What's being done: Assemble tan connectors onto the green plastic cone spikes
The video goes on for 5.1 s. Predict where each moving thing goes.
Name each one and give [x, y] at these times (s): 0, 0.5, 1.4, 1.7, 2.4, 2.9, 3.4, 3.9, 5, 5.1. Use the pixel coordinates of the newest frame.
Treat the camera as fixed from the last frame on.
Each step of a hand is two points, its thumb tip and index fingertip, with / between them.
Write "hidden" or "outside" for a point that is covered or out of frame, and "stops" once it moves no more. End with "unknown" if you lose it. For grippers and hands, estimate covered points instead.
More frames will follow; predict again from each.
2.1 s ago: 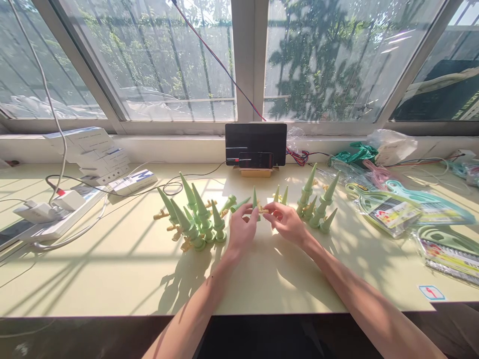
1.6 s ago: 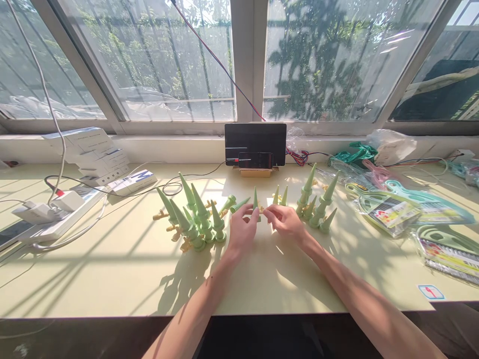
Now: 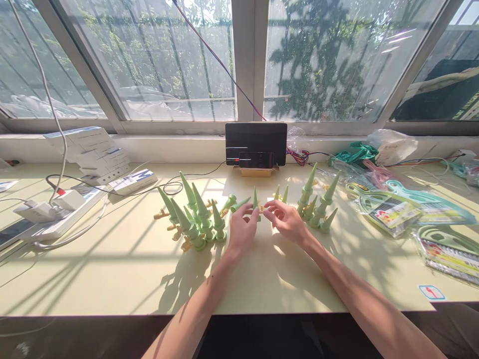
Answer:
right hand: [263, 211]/[264, 212] [265, 210]/[267, 220] [264, 212]/[265, 218] [266, 209]/[270, 223] [264, 212]/[265, 220] [263, 213]/[265, 214] [265, 211]/[267, 220] [264, 211]/[267, 217] stops

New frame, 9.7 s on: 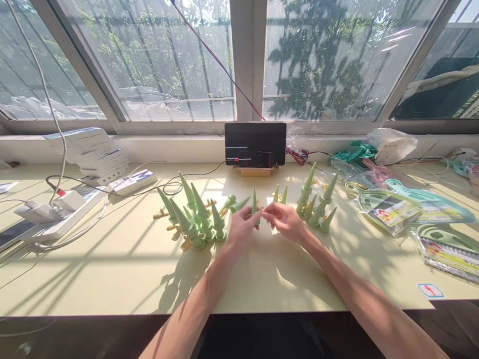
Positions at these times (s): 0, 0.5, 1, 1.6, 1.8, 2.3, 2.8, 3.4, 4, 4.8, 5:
green cone spike: [254, 206] [254, 206] [255, 207] [255, 206] [255, 207] [257, 209] [260, 207] [264, 218] [268, 214] [266, 219] [267, 218]
left hand: [265, 210]/[267, 210] [265, 210]/[267, 211] [264, 210]/[267, 210] [264, 210]/[267, 213] [264, 209]/[266, 213] [261, 207]/[258, 208] [265, 212]/[262, 213] [269, 221]/[269, 222] [273, 230]/[268, 235] [277, 248]/[270, 255] [279, 249]/[270, 256]
right hand: [263, 214]/[266, 219] [264, 214]/[266, 219] [264, 214]/[266, 219] [264, 213]/[266, 220] [263, 212]/[267, 219] [263, 211]/[266, 215] [269, 203]/[269, 207] [264, 209]/[265, 208] [269, 210]/[265, 207] [265, 216]/[264, 214] [266, 216]/[265, 212]

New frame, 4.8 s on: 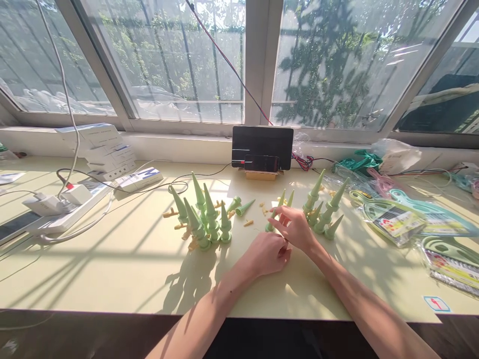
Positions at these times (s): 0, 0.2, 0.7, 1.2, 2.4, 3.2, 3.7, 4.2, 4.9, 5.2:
green cone spike: [272, 222] [273, 222] [275, 214] [279, 205] [284, 191] stops
left hand: [282, 252]/[275, 259] [284, 253]/[276, 260] [287, 254]/[279, 262] [288, 254]/[280, 261] [288, 254]/[279, 259] [288, 254]/[280, 262] [288, 266]/[281, 267] [288, 257]/[276, 260] [288, 238]/[274, 252] [282, 229]/[272, 245]
right hand: [271, 219]/[270, 217] [272, 219]/[271, 215] [276, 211]/[274, 206] [272, 192]/[271, 190] [285, 181]/[285, 178] [286, 183]/[286, 169] [265, 209]/[265, 212] [264, 216]/[262, 213] [267, 222]/[266, 218] [266, 218]/[263, 216]

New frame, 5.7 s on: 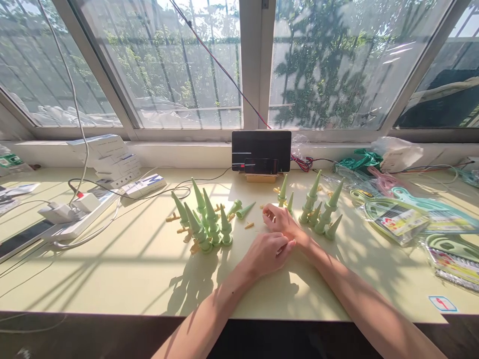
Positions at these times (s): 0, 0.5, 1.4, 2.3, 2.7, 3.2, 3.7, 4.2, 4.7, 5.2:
green cone spike: [245, 210] [245, 210] [242, 212] hidden hidden [272, 217] [267, 218] [267, 216] [265, 216] [263, 206]
tan connector peg: [265, 212] hidden hidden hidden hidden hidden [283, 228] [284, 226] [283, 226] hidden
left hand: [291, 242]/[278, 256] [295, 255]/[283, 266] [294, 252]/[284, 264] [307, 212]/[289, 222] [282, 200]/[272, 215] [275, 202]/[269, 216] [273, 200]/[268, 216] [272, 200]/[271, 211] [271, 201]/[270, 199] [265, 199]/[262, 195]
right hand: [266, 217]/[265, 218] [260, 207]/[252, 206] [241, 216]/[242, 214] [270, 220]/[267, 219] [267, 223]/[270, 227] [266, 224]/[268, 226] [268, 223]/[264, 218] [270, 221]/[265, 212] [271, 220]/[263, 215] [276, 213]/[271, 207]

